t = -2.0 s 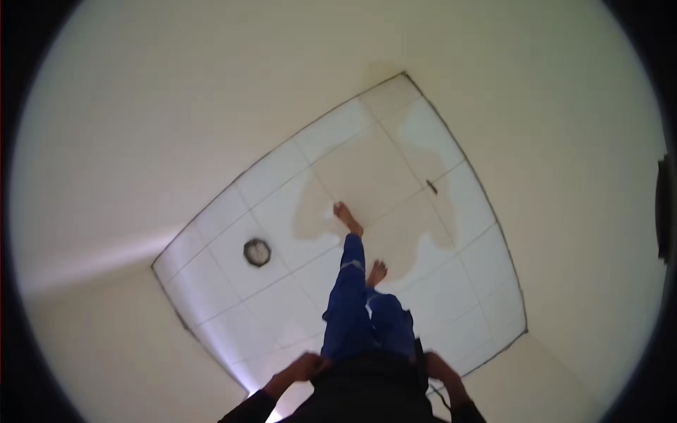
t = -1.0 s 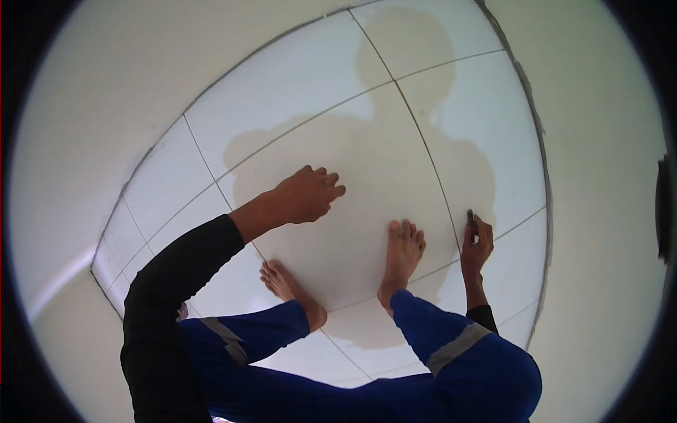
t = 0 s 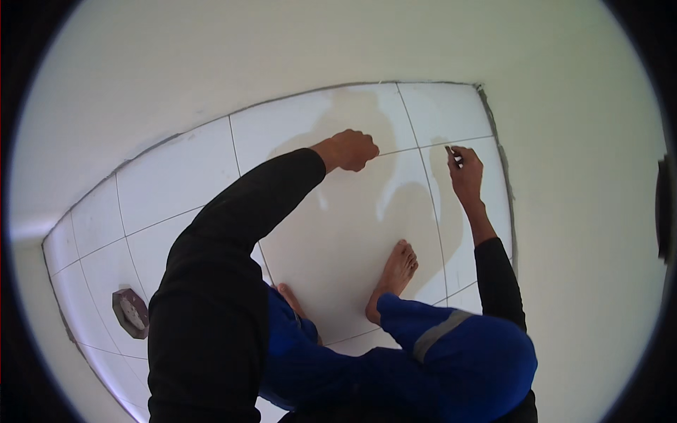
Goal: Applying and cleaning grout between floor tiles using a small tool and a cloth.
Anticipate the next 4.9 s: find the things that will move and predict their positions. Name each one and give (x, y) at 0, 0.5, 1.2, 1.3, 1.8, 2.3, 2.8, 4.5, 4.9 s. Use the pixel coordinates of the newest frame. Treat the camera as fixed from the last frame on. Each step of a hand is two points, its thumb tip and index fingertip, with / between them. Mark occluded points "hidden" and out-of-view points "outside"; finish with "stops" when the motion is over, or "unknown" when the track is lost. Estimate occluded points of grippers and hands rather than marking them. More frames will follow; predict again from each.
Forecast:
small folded brown scrubbing cloth: (454, 155) (399, 121) (401, 97) (405, 101) (408, 98) (424, 91) (429, 91) hidden hidden
left hand: (356, 163)/(361, 160) (298, 169)/(309, 145) (288, 167)/(298, 147) (289, 166)/(300, 147) (286, 167)/(296, 147) (287, 164)/(297, 145) (288, 165)/(298, 145) (300, 292)/(283, 286) (305, 287)/(289, 281)
right hand: (450, 154)/(452, 148) (394, 139)/(397, 122) (390, 109)/(398, 95) (392, 116)/(400, 101) (400, 111)/(404, 95) (413, 103)/(419, 89) (419, 104)/(425, 91) (374, 213)/(371, 200) (396, 216)/(393, 204)

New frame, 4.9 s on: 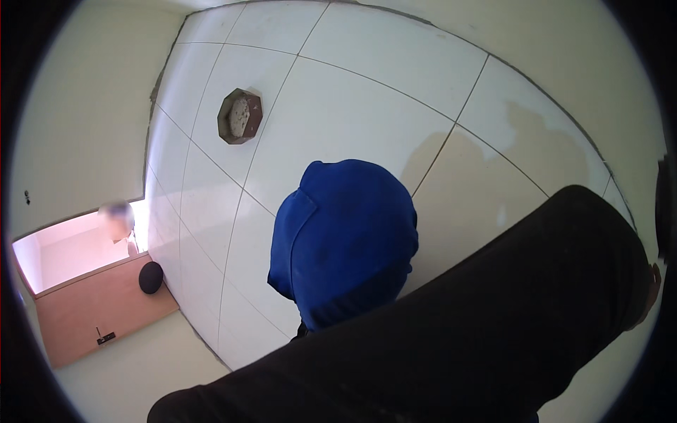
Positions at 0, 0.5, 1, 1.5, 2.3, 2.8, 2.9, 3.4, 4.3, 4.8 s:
small folded brown scrubbing cloth: hidden (562, 274) (552, 219) (440, 144) (433, 94) (447, 79) (445, 79) (435, 105) (419, 29) (401, 31)
left hand: (393, 227)/(387, 210) (576, 211)/(582, 205) (508, 194)/(522, 174) (440, 157)/(436, 157) (300, 87)/(285, 77) (300, 85)/(287, 74) (300, 86)/(286, 75) stops
right hand: (512, 253)/(519, 243) (561, 265)/(567, 258) (557, 207)/(564, 206) (446, 137)/(443, 146) (418, 120)/(436, 89) (424, 110)/(444, 82) (425, 114)/(444, 84) (409, 131)/(433, 97) (401, 54)/(421, 27) (383, 50)/(403, 27)

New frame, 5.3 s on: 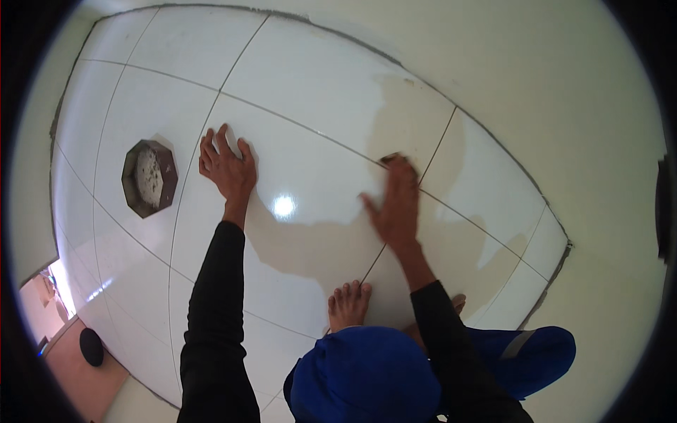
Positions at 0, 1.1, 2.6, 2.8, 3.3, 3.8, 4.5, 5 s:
small folded brown scrubbing cloth: (395, 161) (431, 158) (428, 155) (418, 176) (424, 151) (413, 178) (404, 142) (417, 130)
right hand: (362, 188)/(395, 153) (391, 175)/(422, 151) (390, 175)/(424, 151) (385, 187)/(419, 163) (392, 176)/(423, 147) (388, 190)/(416, 160) (369, 174)/(398, 141) (376, 163)/(407, 129)

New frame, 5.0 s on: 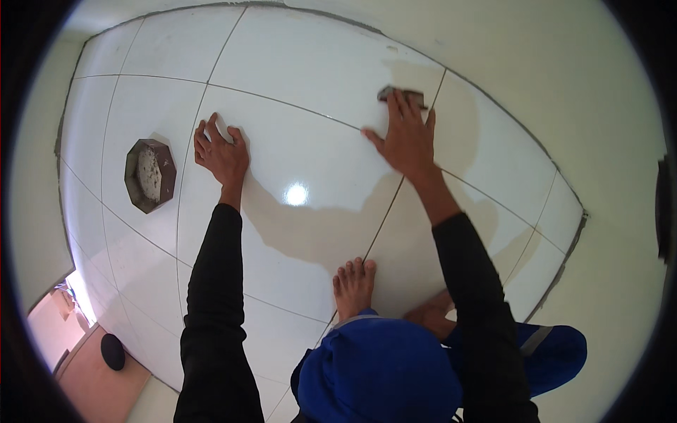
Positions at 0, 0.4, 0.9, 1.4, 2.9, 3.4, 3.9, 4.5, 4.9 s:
small folded brown scrubbing cloth: (401, 97) (400, 89) (393, 136) (398, 122) (406, 87) (431, 138) (390, 149) (404, 172) (422, 132)
right hand: (363, 135)/(390, 98) (364, 127)/(391, 89) (392, 143)/(397, 136) (393, 117)/(397, 116) (401, 90)/(404, 91) (425, 138)/(428, 141) (389, 149)/(391, 146) (389, 166)/(393, 165) (415, 126)/(418, 130)

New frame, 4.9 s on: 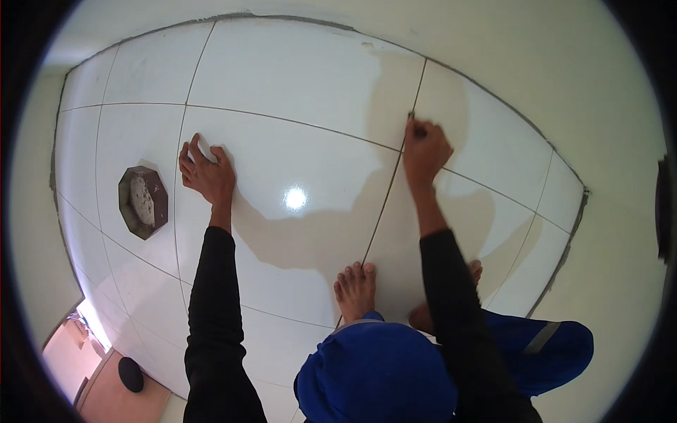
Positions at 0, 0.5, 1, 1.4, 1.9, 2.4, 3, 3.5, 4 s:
small folded brown scrubbing cloth: (416, 125) (413, 120) (393, 185) (393, 192) (390, 209) (415, 112) (468, 173) (467, 172) (453, 166)
right hand: (408, 119)/(412, 123) (410, 112)/(416, 118) (390, 168)/(395, 172) (388, 185)/(393, 188) (384, 201)/(389, 200) (412, 113)/(418, 108) (460, 172)/(462, 168) (460, 172)/(460, 167) (455, 170)/(445, 161)

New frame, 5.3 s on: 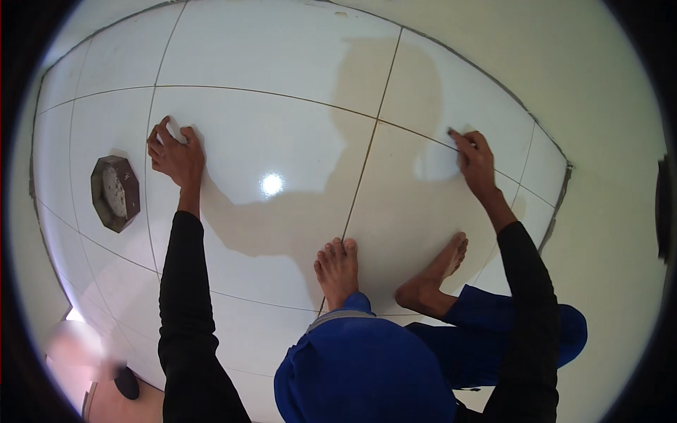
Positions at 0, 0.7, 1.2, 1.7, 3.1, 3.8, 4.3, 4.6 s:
small folded brown scrubbing cloth: (457, 139) (349, 172) (370, 171) (390, 162) (450, 141) (443, 142) (431, 131) (444, 137)
left hand: (182, 128)/(166, 117) (360, 168)/(364, 158) (370, 167)/(367, 160) (383, 161)/(382, 144) (233, 131)/(214, 112) stops
right hand: (456, 147)/(447, 133) (352, 182)/(349, 180) (370, 179)/(371, 171) (402, 160)/(401, 146) (454, 164)/(437, 140) (444, 172)/(428, 149) (440, 162)/(423, 141) (447, 163)/(435, 147)

